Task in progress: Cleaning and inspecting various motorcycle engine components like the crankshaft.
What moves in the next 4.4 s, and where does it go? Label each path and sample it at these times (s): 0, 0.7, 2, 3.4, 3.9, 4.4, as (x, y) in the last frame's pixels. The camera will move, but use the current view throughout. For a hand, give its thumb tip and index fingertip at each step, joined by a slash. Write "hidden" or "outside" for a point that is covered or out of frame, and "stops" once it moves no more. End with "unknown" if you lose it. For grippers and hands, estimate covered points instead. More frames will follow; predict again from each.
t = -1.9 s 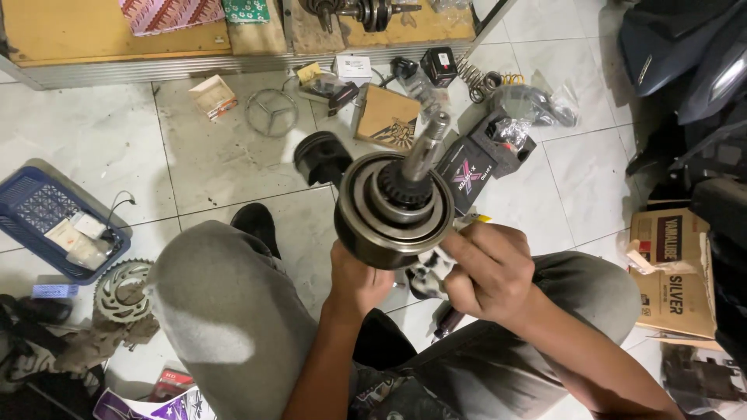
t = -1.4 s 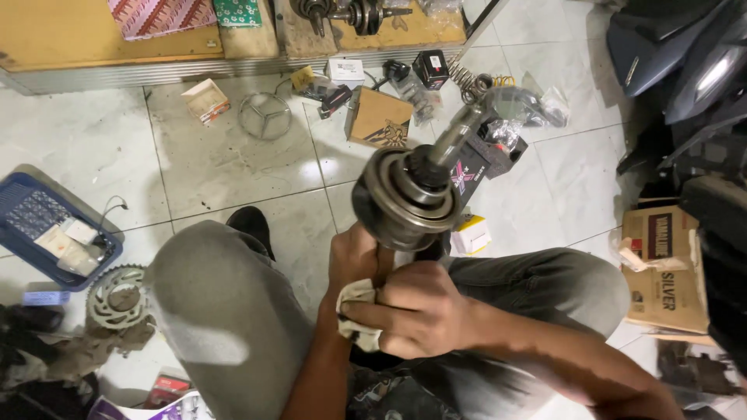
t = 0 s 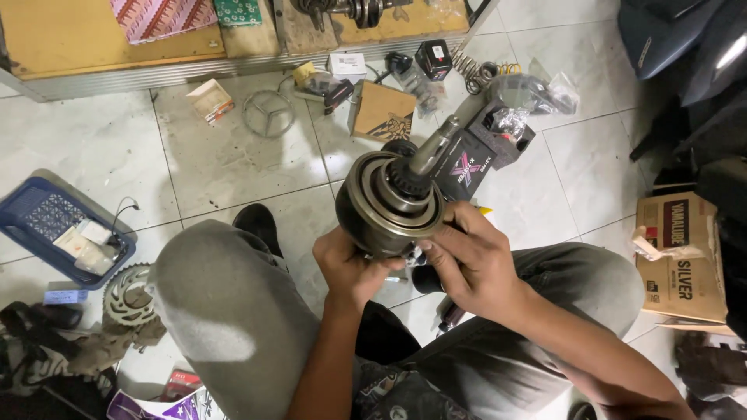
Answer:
steel crankshaft with bearing and piston: (392, 203) (389, 202) (374, 201) (340, 195) (366, 195) (369, 196)
black-and-white striped rag: (416, 253) (403, 264) (410, 258) (450, 221) (445, 242) (477, 242)
left hand: (410, 256)/(383, 225) (400, 253)/(375, 219) (360, 259)/(371, 214) (328, 253)/(340, 207) (360, 250)/(363, 240) (361, 256)/(364, 249)
right hand: (426, 243)/(419, 230) (412, 274)/(406, 260) (434, 241)/(427, 221) (478, 193)/(483, 170) (449, 241)/(454, 218) (506, 241)/(493, 224)

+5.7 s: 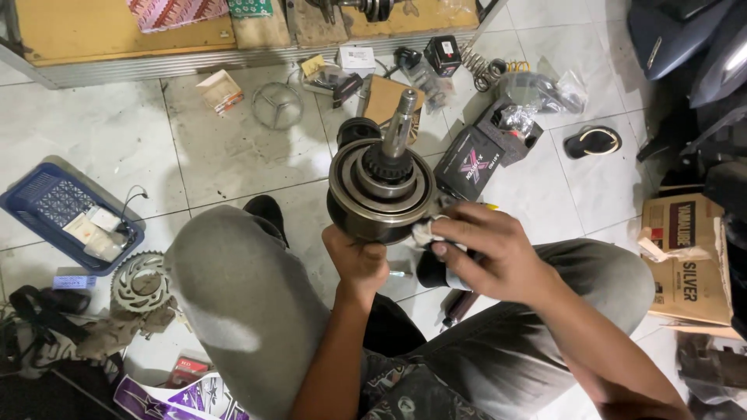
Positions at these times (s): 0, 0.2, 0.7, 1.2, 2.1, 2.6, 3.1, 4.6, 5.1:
steel crankshaft with bearing and piston: (381, 189) (387, 192) (403, 194) (399, 193) (402, 197) (401, 203) (389, 193) (427, 196) (397, 197)
black-and-white striped rag: (427, 233) (434, 270) (414, 274) (415, 256) (415, 248) (414, 264) (445, 227) hidden (469, 235)
left hand: (378, 245)/(375, 236) (390, 247)/(384, 225) (396, 244)/(385, 220) (380, 240)/(386, 232) (378, 230)/(382, 232) (373, 244)/(384, 239) (363, 223)/(366, 240) (450, 254)/(416, 217) (359, 226)/(375, 233)
right hand: (442, 249)/(435, 223) (447, 249)/(426, 214) (436, 263)/(418, 231) (442, 261)/(418, 241) (440, 263)/(412, 243) (448, 263)/(420, 247) (462, 235)/(443, 218) (431, 219)/(443, 187) (476, 215)/(463, 193)

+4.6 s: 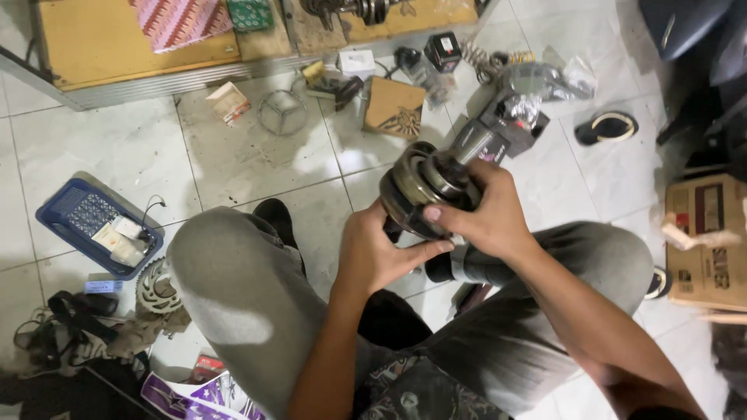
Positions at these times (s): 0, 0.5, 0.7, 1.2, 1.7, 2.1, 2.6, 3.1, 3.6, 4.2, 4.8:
steel crankshaft with bearing and piston: (427, 190) (402, 193) (399, 187) (404, 179) (375, 187) (378, 193) (365, 187) (381, 186) (387, 185) (378, 173) (399, 191)
black-and-white striped rag: hidden (469, 227) (452, 243) (410, 260) (430, 239) (399, 245) (392, 237) (454, 203) (410, 242) (406, 215) (451, 221)
left hand: (449, 246)/(416, 210) (365, 221)/(382, 229) (363, 223)/(373, 202) (408, 212)/(396, 206) (347, 228)/(351, 186) (354, 228)/(354, 189) (367, 214)/(349, 196) (360, 224)/(377, 195) (376, 220)/(385, 203) (362, 203)/(365, 187) (390, 233)/(394, 204)
right hand: (432, 212)/(445, 181) (475, 207)/(463, 186) (458, 245)/(441, 229) (418, 241)/(412, 224) (441, 250)/(430, 228) (421, 237)/(411, 226) (404, 245)/(385, 225) (468, 212)/(454, 186) (432, 241)/(414, 219) (428, 239)/(411, 220) (467, 228)/(447, 212)

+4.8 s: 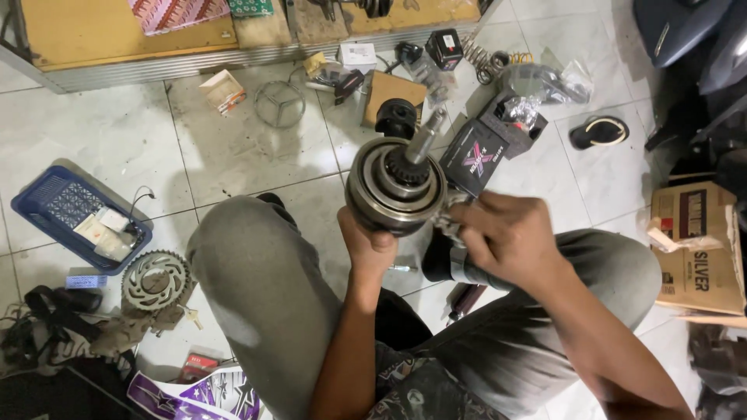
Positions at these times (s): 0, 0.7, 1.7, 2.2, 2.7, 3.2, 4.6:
steel crankshaft with bearing and piston: (396, 187) (379, 178) (406, 161) (426, 200) (398, 213) (368, 190) (366, 185)
black-and-white striped rag: (451, 217) (400, 277) (424, 235) (447, 212) (479, 181) (447, 198) (424, 191)
left hand: (388, 230)/(390, 200) (378, 223)/(379, 201) (415, 204)/(383, 174) (452, 269)/(395, 187) (433, 291)/(433, 223) (427, 234)/(401, 197) (414, 210)/(394, 182)
right hand: (467, 224)/(447, 208) (432, 259)/(408, 240) (430, 213)/(426, 185) (496, 246)/(460, 191) (480, 234)/(456, 200) (464, 209)/(452, 189) (438, 202)/(430, 184)

